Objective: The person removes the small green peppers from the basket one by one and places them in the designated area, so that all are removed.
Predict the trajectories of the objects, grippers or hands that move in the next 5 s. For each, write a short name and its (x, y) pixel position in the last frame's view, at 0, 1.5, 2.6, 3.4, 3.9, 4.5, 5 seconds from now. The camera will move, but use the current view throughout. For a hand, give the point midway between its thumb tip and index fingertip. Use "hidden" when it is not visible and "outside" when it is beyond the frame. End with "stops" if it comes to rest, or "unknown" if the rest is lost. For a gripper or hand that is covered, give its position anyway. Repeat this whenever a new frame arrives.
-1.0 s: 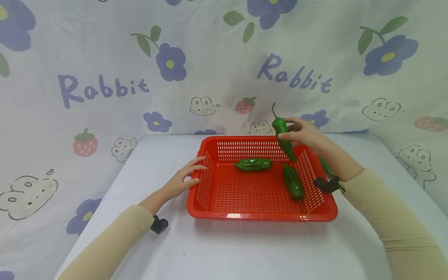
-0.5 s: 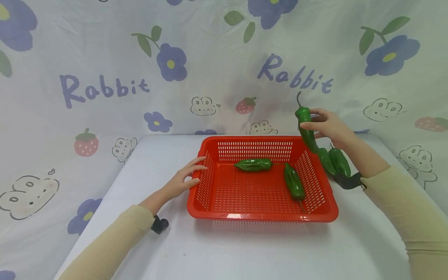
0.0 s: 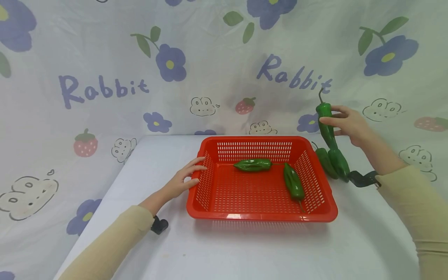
green pepper: (326, 126) (353, 155) (354, 164) stops
right hand: (319, 112) (347, 142) (349, 156) (351, 149) (351, 136) (330, 119) (305, 115)

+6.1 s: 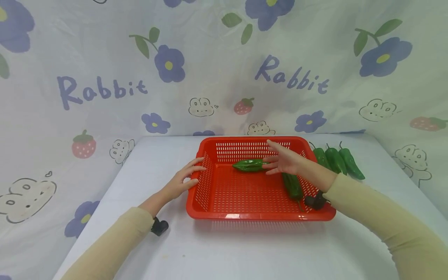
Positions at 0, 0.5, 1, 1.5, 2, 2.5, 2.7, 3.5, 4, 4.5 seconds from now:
green pepper: (251, 166) (251, 166) (251, 166) (247, 166) (241, 167) (230, 172) (227, 175) (216, 188) stops
right hand: (261, 145) (259, 154) (259, 155) (256, 156) (251, 158) (239, 159) (234, 160) (214, 174) (208, 181) (204, 180)

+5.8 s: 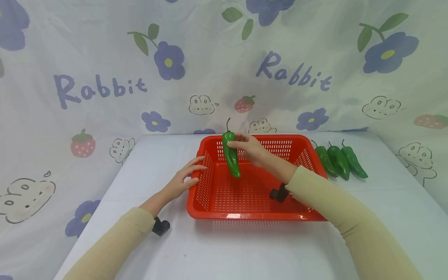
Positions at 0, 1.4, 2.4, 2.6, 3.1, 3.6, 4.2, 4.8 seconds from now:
green pepper: (231, 153) (307, 124) (346, 170) (352, 176) (349, 195) (351, 199) (349, 196) (351, 195)
right hand: (223, 140) (300, 106) unknown

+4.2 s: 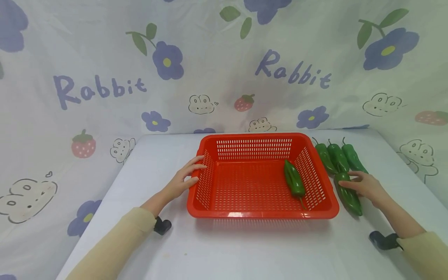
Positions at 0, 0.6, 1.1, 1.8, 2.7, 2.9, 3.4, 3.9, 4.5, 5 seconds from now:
right hand: (340, 181) (341, 179) (345, 174) (334, 152) (289, 151) (282, 159) (275, 172) (283, 184) (286, 188) (293, 188)

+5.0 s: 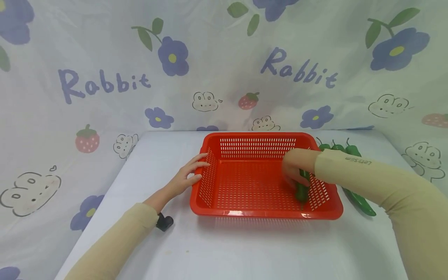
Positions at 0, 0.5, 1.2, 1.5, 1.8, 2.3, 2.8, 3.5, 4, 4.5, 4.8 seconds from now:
green pepper: (302, 185) (303, 182) (293, 175) (294, 171) (295, 167) (307, 154) (338, 152) (368, 168) (374, 180) (373, 188) (373, 190)
right hand: (296, 188) (296, 185) (285, 178) (281, 172) (280, 167) (296, 149) (329, 145) (363, 159) (369, 170) (370, 180) (369, 184)

